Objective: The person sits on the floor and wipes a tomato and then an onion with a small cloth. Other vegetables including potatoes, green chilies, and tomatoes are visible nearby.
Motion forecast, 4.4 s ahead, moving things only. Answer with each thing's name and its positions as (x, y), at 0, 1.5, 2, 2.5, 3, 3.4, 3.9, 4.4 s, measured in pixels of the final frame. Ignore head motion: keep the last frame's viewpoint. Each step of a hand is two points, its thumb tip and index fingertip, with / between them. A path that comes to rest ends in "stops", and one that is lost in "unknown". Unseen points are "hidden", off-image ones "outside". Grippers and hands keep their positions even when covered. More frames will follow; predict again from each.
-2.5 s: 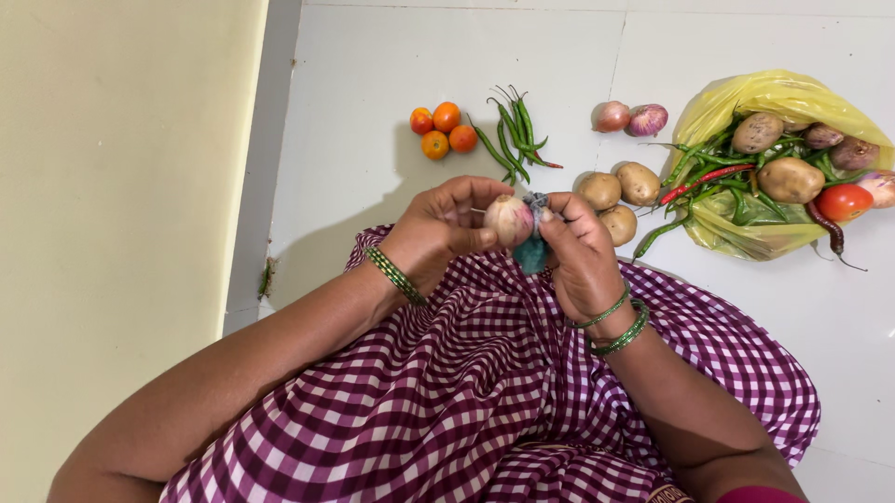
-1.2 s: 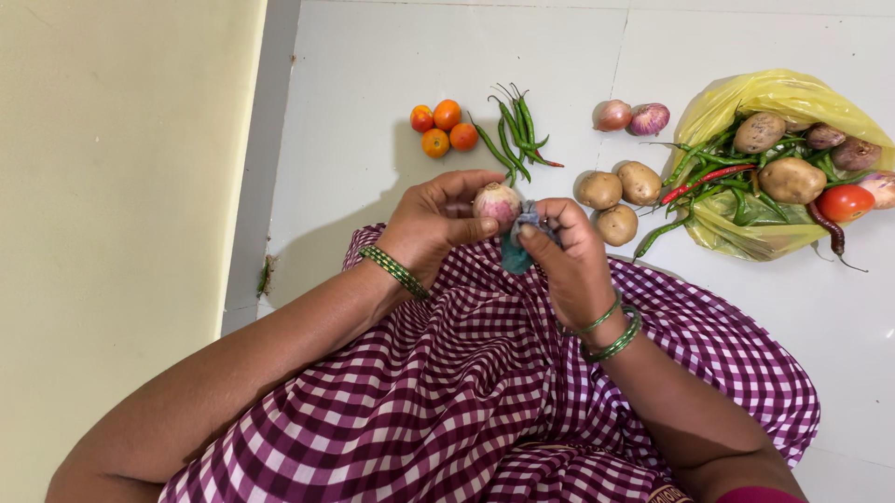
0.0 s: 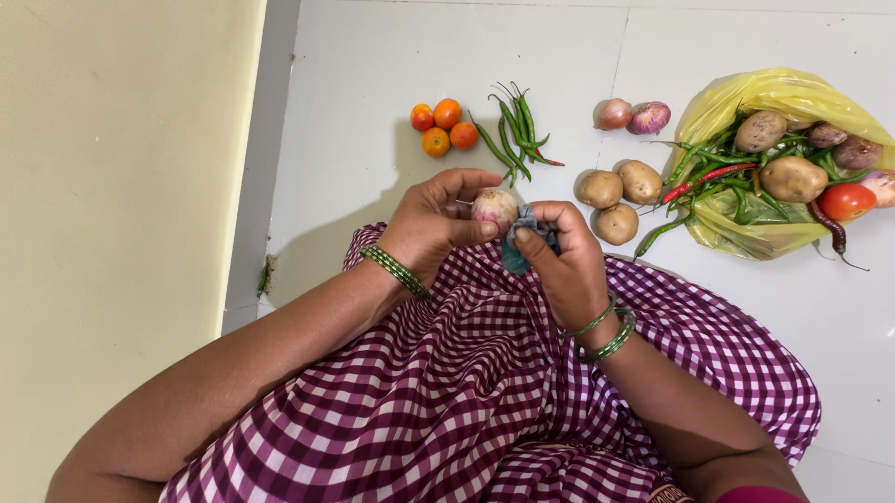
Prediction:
pale pink onion: (495, 211) (494, 231) (505, 231) (497, 223) (509, 232) (501, 210) (496, 234) (496, 217)
left hand: (494, 229)/(498, 186) (494, 248)/(503, 213) (500, 246)/(508, 210) (496, 238)/(500, 207) (500, 247)/(511, 210) (498, 229)/(501, 192) (496, 251)/(505, 215) (494, 237)/(498, 196)
right hand: (522, 235)/(525, 219) (513, 240)/(526, 219) (542, 217)/(529, 214) (513, 243)/(530, 219) (547, 214)/(530, 210) (532, 223)/(529, 203) (522, 233)/(524, 212) (530, 223)/(518, 212)

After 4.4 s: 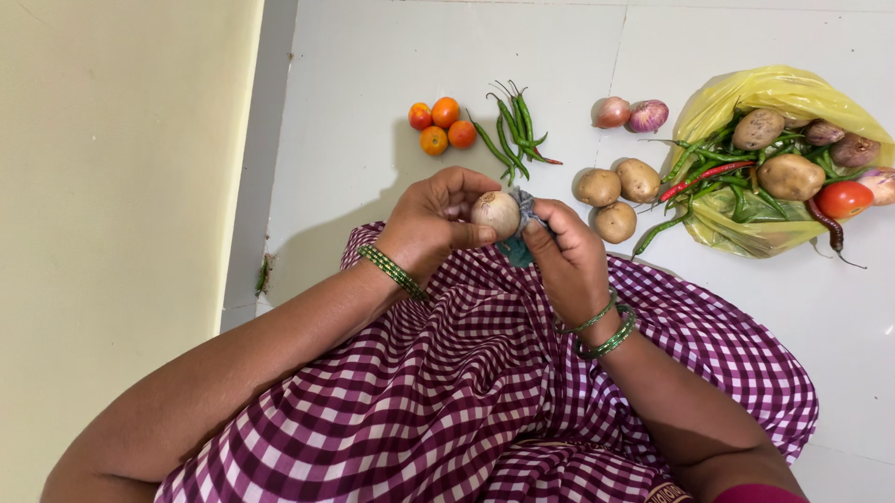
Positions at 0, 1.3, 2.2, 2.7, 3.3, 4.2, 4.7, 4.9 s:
pale pink onion: (495, 215) (498, 215) (496, 213) (500, 235) (496, 214) (500, 216) (488, 222) (494, 240)
left hand: (492, 236)/(496, 194) (494, 233)/(495, 194) (501, 233)/(498, 194) (495, 257)/(506, 209) (500, 227)/(495, 199) (495, 231)/(499, 192) (495, 239)/(499, 203) (495, 256)/(503, 218)
right hand: (528, 222)/(517, 210) (532, 222)/(524, 212) (529, 224)/(527, 209) (531, 221)/(522, 214) (529, 224)/(524, 211) (539, 215)/(525, 210) (516, 239)/(520, 221) (524, 233)/(518, 223)

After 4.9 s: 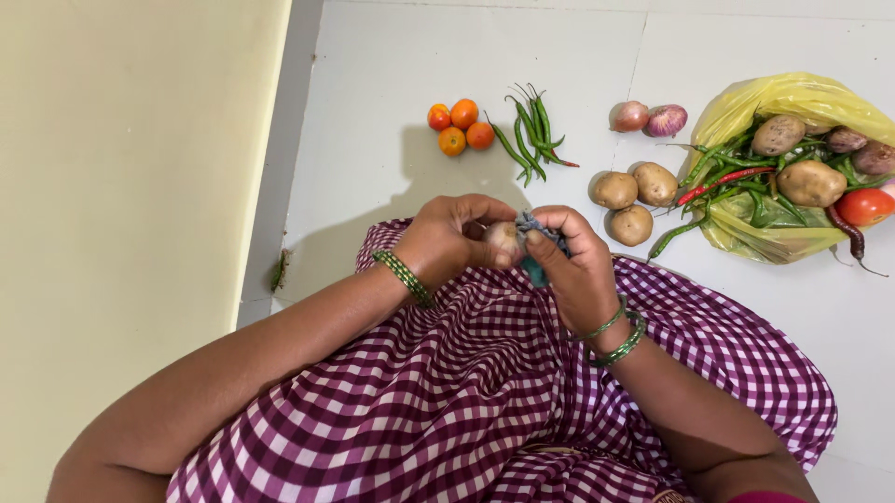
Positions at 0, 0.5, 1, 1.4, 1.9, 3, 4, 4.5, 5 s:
small blue-green cloth: (536, 246) (527, 258) (523, 244) (546, 261) (508, 261) (519, 261) (527, 248) stops
left hand: (504, 258)/(513, 220) (500, 248)/(507, 206) (503, 254)/(510, 216) (515, 276)/(527, 232) (513, 270)/(519, 235) (504, 277)/(508, 240) (507, 266)/(512, 230) (506, 244)/(507, 203) (503, 272)/(512, 212)
right hand: (533, 236)/(528, 226) (540, 233)/(533, 233) (519, 256)/(535, 241) (552, 238)/(547, 230) (519, 260)/(516, 243) (522, 253)/(521, 238) (523, 234)/(526, 227) (534, 226)/(533, 214) (527, 227)/(528, 221)

